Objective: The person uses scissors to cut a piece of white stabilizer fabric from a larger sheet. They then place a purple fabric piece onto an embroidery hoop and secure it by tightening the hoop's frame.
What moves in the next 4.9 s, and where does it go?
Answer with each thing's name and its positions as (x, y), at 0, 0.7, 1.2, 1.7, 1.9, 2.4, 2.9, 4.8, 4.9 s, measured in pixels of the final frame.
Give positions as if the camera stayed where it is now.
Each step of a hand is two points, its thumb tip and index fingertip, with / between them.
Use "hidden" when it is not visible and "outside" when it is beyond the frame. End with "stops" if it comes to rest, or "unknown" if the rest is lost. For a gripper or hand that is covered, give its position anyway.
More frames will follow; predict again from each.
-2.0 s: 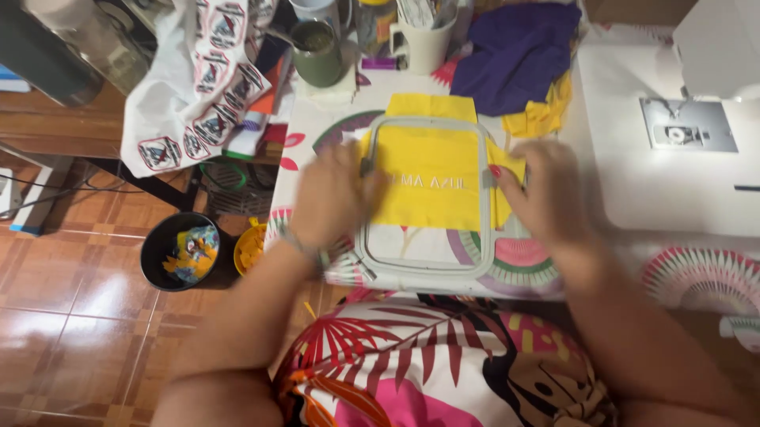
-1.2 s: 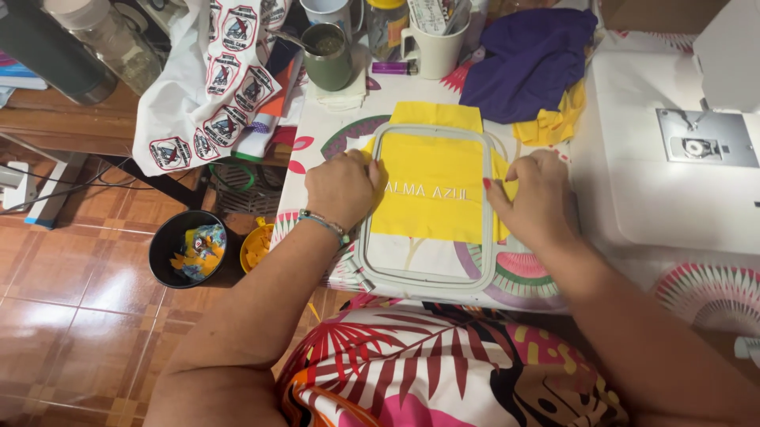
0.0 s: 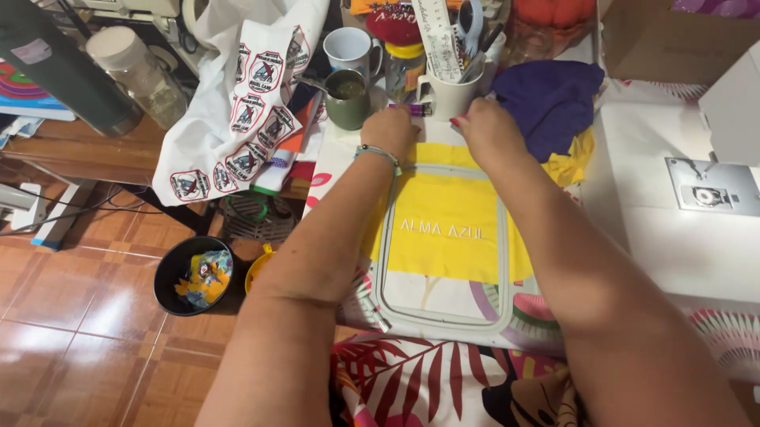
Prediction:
yellow embroidered fabric: (442, 216) (442, 216) (442, 216) (442, 216) (442, 216) (442, 216) (442, 216) (447, 187) (448, 171)
gray inner hoop ring: (443, 246) (455, 239) (461, 244) (457, 239) (481, 252) (701, 333) outside (698, 204) (698, 204)
left hand: (417, 128)/(402, 120) (404, 192)/(386, 204) (389, 185)/(373, 187) (383, 188)/(373, 186) (378, 166)/(378, 156) (737, 24)/(701, 64) (749, 8)/(747, 12) (449, 231)/(455, 215) (442, 192)/(447, 193)
right hand: (456, 118)/(474, 119) (441, 333)/(451, 302) (427, 323)/(458, 303) (441, 310)/(455, 295) (489, 337)/(501, 330) (686, 424)/(694, 406) (752, 408)/(748, 390) unknown

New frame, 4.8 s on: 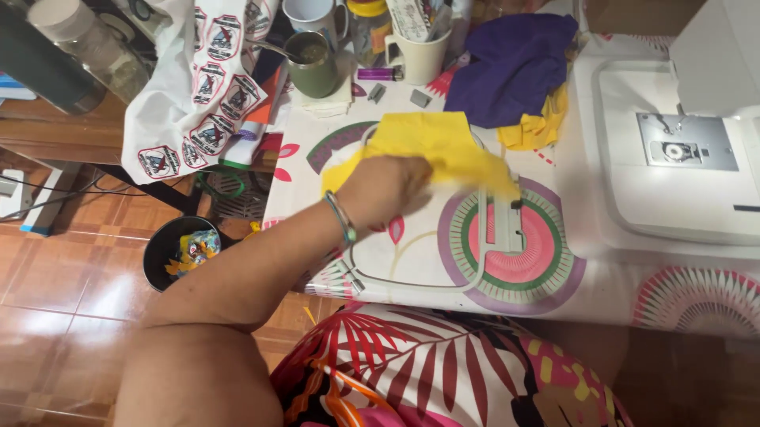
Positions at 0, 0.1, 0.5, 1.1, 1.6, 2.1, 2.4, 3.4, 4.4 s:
yellow embroidered fabric: (427, 148) (427, 131) (435, 172) (405, 223) (400, 249) (371, 205) (381, 210) (409, 237) (399, 244)
white stabilizer sheet: hidden (439, 155) (414, 173) (432, 195) (425, 216) (361, 168) (371, 170) (404, 192) (446, 200)
black-handled scissors: hidden hidden (554, 254) (516, 218) (467, 167) (467, 294) (456, 272) (454, 255) (474, 275)
left hand: (423, 190)/(430, 174) (415, 149)/(421, 151) (373, 166)/(404, 154) (419, 200)/(418, 170) (386, 205)/(421, 195) (367, 198)/(417, 175) (376, 206)/(423, 182) (396, 228)/(407, 187) (388, 222)/(420, 193)

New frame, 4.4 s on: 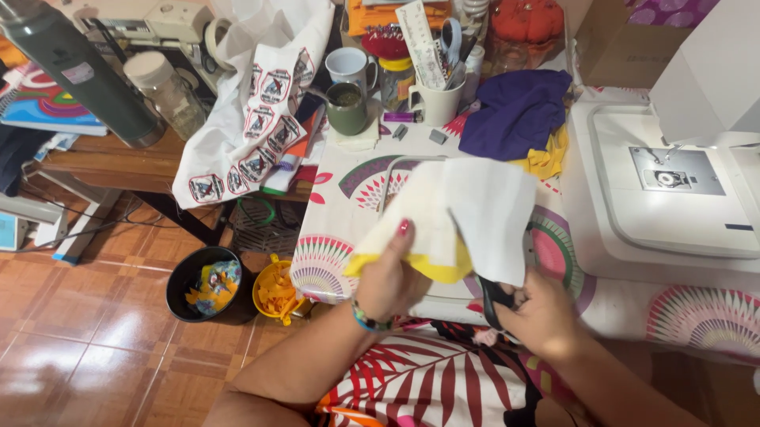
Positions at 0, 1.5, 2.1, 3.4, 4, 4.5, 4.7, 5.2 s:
yellow embroidered fabric: (422, 251) (419, 285) (426, 284) (442, 284) (438, 275) (415, 283) (419, 285) (422, 288)
white stabilizer sheet: (463, 213) (481, 249) (490, 258) (510, 266) (514, 273) (517, 282) (522, 282) (525, 281)
black-handled scissors: (487, 291) (453, 259) (472, 268) (491, 279) (498, 287) (452, 263) stops
left hand: (413, 230)/(439, 209) (435, 255)/(447, 255) (444, 268)/(453, 255) (434, 266)/(433, 225) (427, 226)/(436, 220) (434, 223)/(418, 241) (444, 225)/(429, 242) (446, 225)/(445, 244)
right hand: (497, 301)/(510, 293) (494, 291)/(509, 267) (528, 292)/(536, 275) (554, 315)/(554, 299) (544, 261)/(541, 247) (544, 255)/(524, 239) (545, 255)/(522, 237) (546, 255)/(524, 230)

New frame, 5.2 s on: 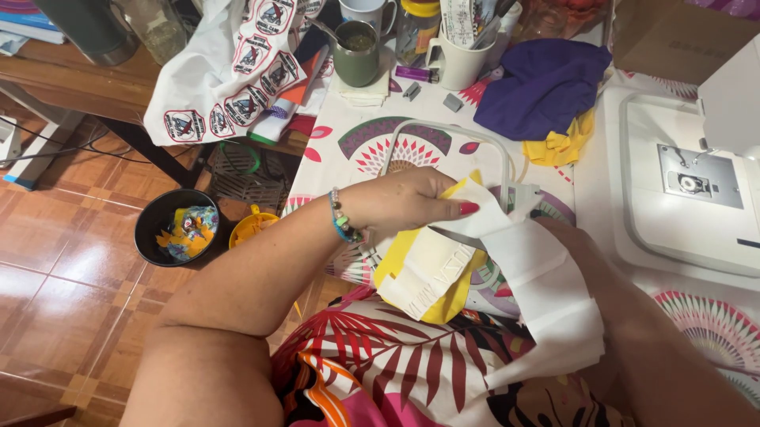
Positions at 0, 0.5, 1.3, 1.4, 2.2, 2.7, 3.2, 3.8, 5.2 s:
yellow embroidered fabric: (427, 268) (427, 267) (425, 241) (424, 237) (389, 192) (387, 192) (407, 238) (417, 249) outside
white stabilizer sheet: (541, 275) (545, 275) (535, 251) (531, 247) (466, 196) (454, 215) (475, 248) (476, 275) (465, 243)
black-handled scissors: (461, 238) (466, 241) (473, 214) (471, 210) (525, 192) (580, 268) (647, 308) (669, 311) (669, 311)
left hand: (464, 203)/(458, 223) (473, 206)/(473, 222) (468, 169)/(465, 178) (465, 164)/(462, 172) (407, 96)/(400, 110) (399, 96)/(396, 101) (431, 166)/(421, 182) (450, 213)/(454, 210) outside
right hand: (558, 247)/(538, 217) (548, 247)/(532, 227) (531, 223)/(519, 215) (526, 217)/(515, 210) (529, 213)/(549, 190) (581, 290)/(604, 287) (675, 340)/(678, 330) (495, 277)/(508, 218) (482, 233)/(484, 233)

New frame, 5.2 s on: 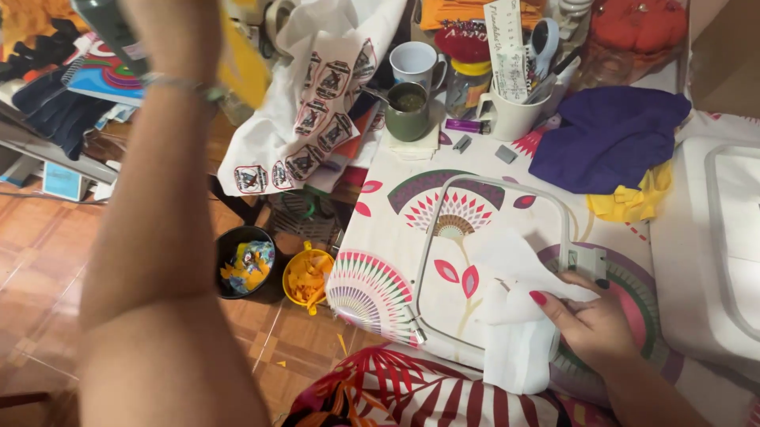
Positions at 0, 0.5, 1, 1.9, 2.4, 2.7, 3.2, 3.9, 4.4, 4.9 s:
yellow embroidered fabric: (240, 57) (322, 74) (301, 74) stops
white stabilizer sheet: (520, 306) (525, 299) (491, 275) (498, 248) (499, 251) (500, 245) (504, 238) (503, 245) (492, 239) (492, 236)
purple garment with yellow strap: (610, 138) (610, 138) (610, 138) (610, 138) (610, 138) (610, 138) (610, 138) (622, 94) outside outside
left hand: outside (349, 69)/(327, 41) (469, 235)/(466, 218) (427, 213)/(428, 196) (423, 212)/(426, 198) (423, 205)/(428, 191) (426, 198)/(422, 186) (426, 196)/(415, 186) (413, 191)/(407, 179) (415, 184)/(413, 173)
right hand: (539, 297)/(541, 296) (561, 287)/(560, 272) (517, 302)/(521, 270) (579, 254)/(577, 240) (581, 260)/(576, 247) (583, 253)/(577, 240) (587, 239)/(581, 229) (688, 56)/(717, 38) unknown

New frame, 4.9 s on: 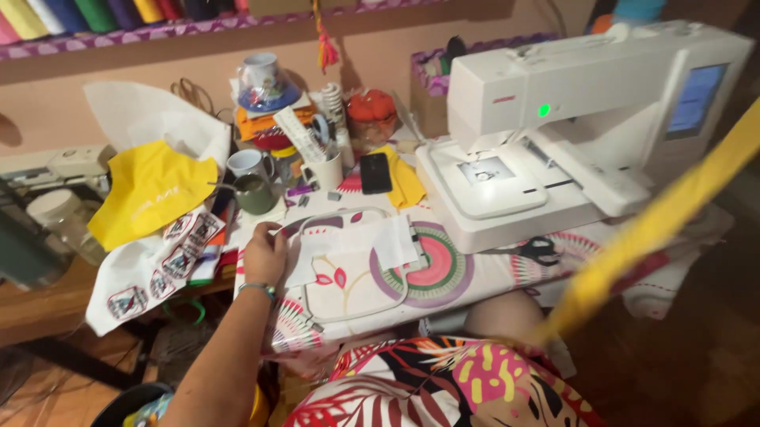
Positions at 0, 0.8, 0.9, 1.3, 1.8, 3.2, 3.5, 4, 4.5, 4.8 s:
white stabilizer sheet: (350, 246) (379, 172) stops
purple garment with yellow strap: (659, 219) (523, 312) (513, 300) (435, 302) (404, 320) (313, 375) (344, 273) (340, 244) (328, 231) (333, 235)
left hand: (283, 236)/(279, 230) (477, 220)/(476, 213) (455, 210)/(448, 202) (366, 312)/(379, 269) (410, 259)/(406, 269) (197, 386)/(218, 359) (235, 250)/(225, 242) (250, 220)/(249, 217) (297, 215)/(303, 202) (329, 227)/(335, 220)
right hand: (660, 32)/(644, 21) (504, 233)/(485, 201) (517, 266)/(488, 241) (513, 249)/(490, 241) (488, 253)/(484, 231) (456, 333)/(448, 338) (414, 202)/(414, 199) (386, 187)/(381, 183) (373, 187)/(376, 186) (369, 230)/(370, 212)

